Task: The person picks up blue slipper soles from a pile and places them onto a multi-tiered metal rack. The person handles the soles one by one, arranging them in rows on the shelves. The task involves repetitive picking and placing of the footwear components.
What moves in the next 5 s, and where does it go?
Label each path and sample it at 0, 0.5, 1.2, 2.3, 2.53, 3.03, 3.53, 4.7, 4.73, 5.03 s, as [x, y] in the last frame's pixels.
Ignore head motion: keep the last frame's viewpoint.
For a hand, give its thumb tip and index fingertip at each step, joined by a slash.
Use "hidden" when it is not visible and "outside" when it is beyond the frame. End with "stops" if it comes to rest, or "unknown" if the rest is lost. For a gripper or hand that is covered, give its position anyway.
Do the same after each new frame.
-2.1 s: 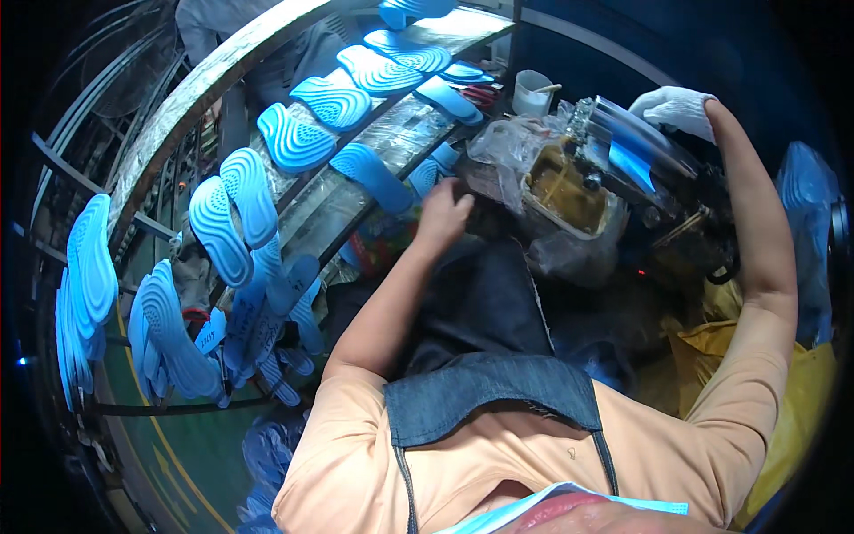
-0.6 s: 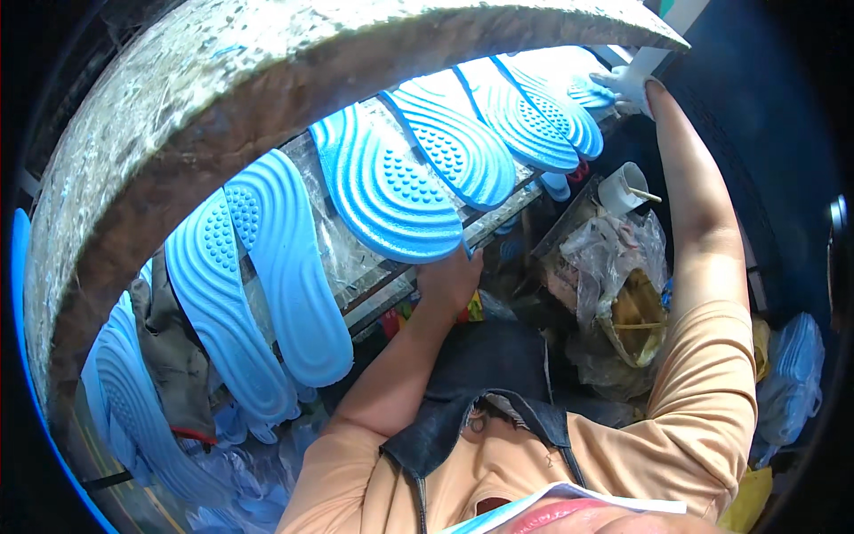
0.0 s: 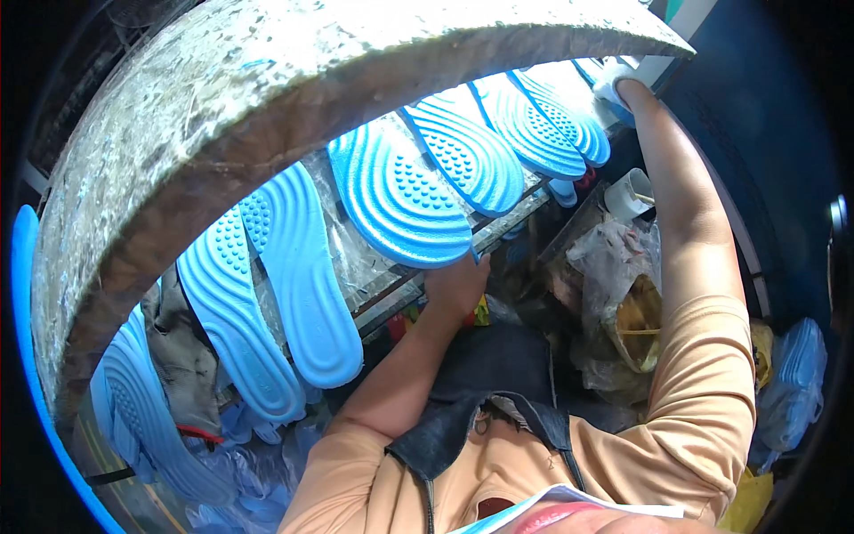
blue ridged slipper sole: hidden hidden [663, 416] [720, 304] [727, 218] [640, 98] [590, 91] stops
blue ridged slipper sole: [235, 318] [235, 318] [235, 318] [235, 318] [235, 318] [235, 318] [235, 318] [235, 318] [235, 318] [219, 278]
left hand: [487, 259]/[459, 229] [475, 260]/[450, 221] [629, 426]/[655, 359] [543, 324]/[549, 317] [541, 319]/[548, 310] [530, 308]/[536, 298] [528, 299]/[536, 290] [520, 361]/[532, 340] [512, 373]/[527, 353] [271, 320]/[238, 299]
right hand: [595, 76]/[614, 70] [628, 90]/[634, 84] [791, 293]/[796, 252] [731, 285]/[721, 266] [738, 199]/[725, 183] [653, 71]/[645, 82] [581, 58]/[581, 58] [656, 271]/[649, 221] [648, 308]/[640, 260] [462, 369]/[441, 331]

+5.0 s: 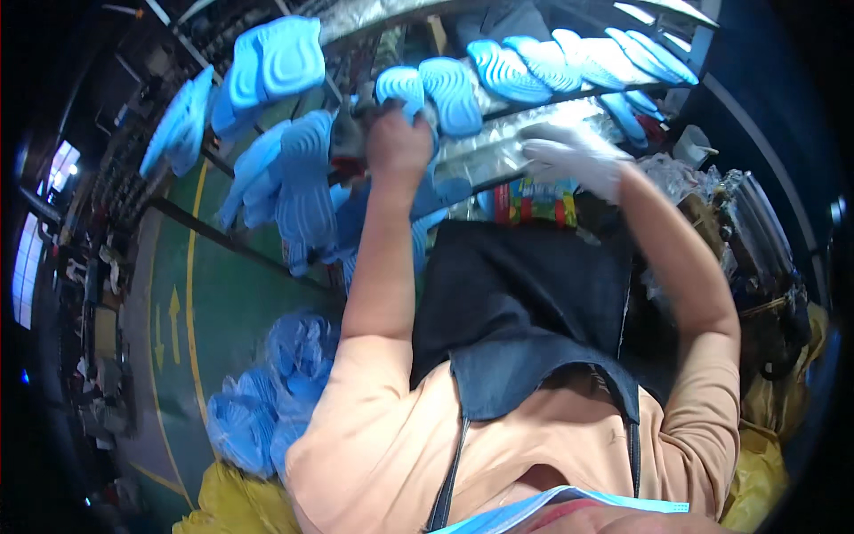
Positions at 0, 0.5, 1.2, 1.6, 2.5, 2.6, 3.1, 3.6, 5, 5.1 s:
blue ridged slipper sole: [400, 96] [395, 109] [524, 218] [494, 171] [590, 180] [653, 219] [717, 254] [748, 241] [654, 1] [656, 0]
blue ridged slipper sole: [451, 96] [460, 143] [574, 228] [537, 161] [554, 157] [554, 157] [554, 157] [551, 140] [539, 138] [541, 137]
left hand: [426, 115]/[407, 109] [413, 134]/[373, 102] [513, 238]/[527, 194] [497, 172]/[492, 145] [582, 170]/[605, 169] [648, 206]/[674, 203] [705, 232]/[719, 255] [576, 180]/[563, 157] [559, 182]/[545, 150] [559, 182]/[545, 150]
right hand: [528, 146]/[521, 145] [487, 168]/[488, 178] [584, 228]/[571, 195] [548, 160]/[547, 150] [657, 230]/[651, 206] [718, 243]/[719, 211] [801, 208]/[799, 186] [767, 216]/[763, 216] outside outside

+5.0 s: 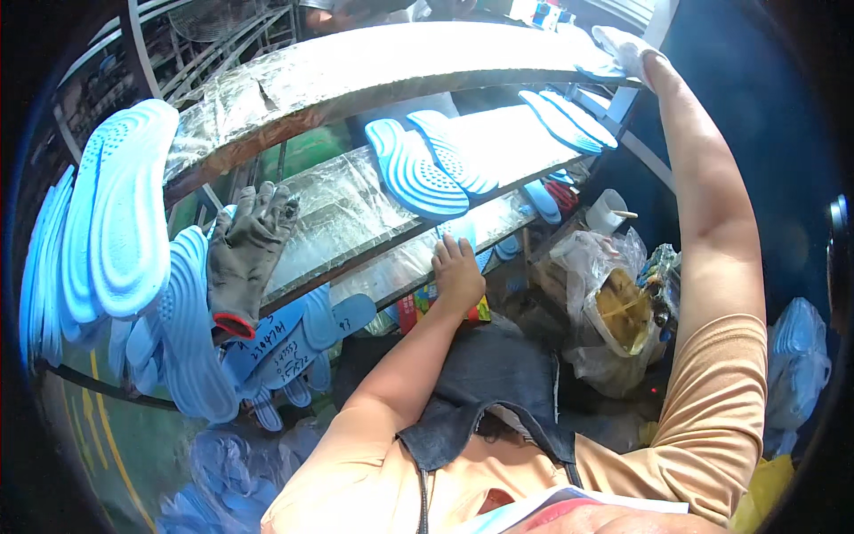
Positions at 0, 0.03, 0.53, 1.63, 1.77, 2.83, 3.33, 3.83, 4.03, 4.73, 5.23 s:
blue ridged slipper sole: [456, 235] [458, 234] [461, 236] [618, 369] [624, 378] [658, 348] [675, 299] [712, 200] [652, 89] [619, 67] [615, 69]
left hand: [474, 271]/[457, 238] [474, 271]/[457, 238] [476, 269]/[462, 238] [571, 397]/[575, 346] [579, 402]/[584, 352] [658, 326]/[670, 345] [549, 334]/[554, 333] [527, 332]/[533, 329] [522, 334]/[529, 331] [511, 324]/[516, 320] [509, 330]/[513, 324]
right hand: [588, 35]/[594, 35] [590, 35]/[598, 38] [623, 83]/[620, 39] [639, 334]/[620, 327] [653, 337]/[634, 337] [775, 302]/[768, 280] [701, 273]/[690, 265] [733, 196]/[722, 185] [697, 72]/[682, 68] [590, 61]/[588, 46] [570, 144]/[573, 108]

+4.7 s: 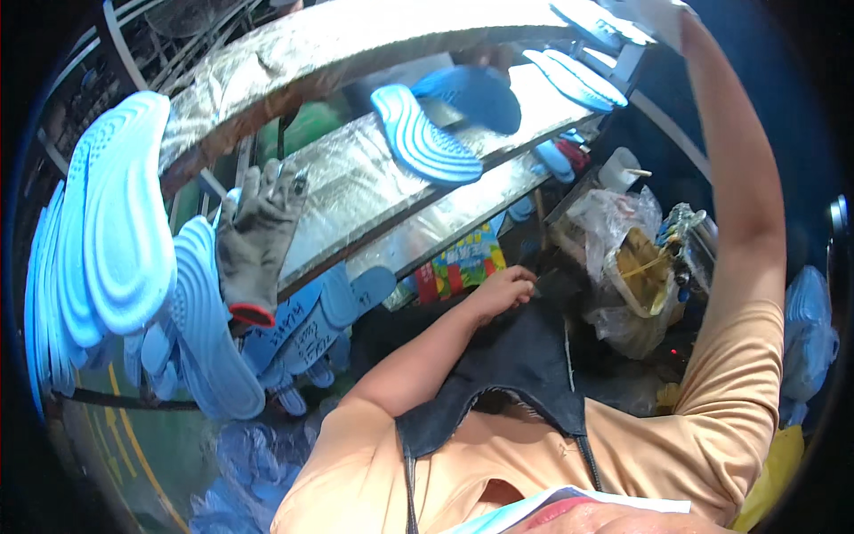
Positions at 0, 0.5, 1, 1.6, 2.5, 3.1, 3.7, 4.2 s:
left hand: [531, 287]/[535, 282] [529, 293]/[533, 287] [536, 287]/[537, 283] [535, 285]/[537, 282] [537, 270]/[541, 270] [542, 281]/[569, 282] [498, 402]/[489, 395] [535, 348]/[541, 357]
right hand: [600, 19]/[596, 4] [588, 101]/[588, 65] [483, 121]/[465, 105] [407, 78]/[398, 78] [449, 92]/[439, 76] [609, 260]/[577, 223] [537, 389]/[492, 382] [566, 359]/[520, 361]

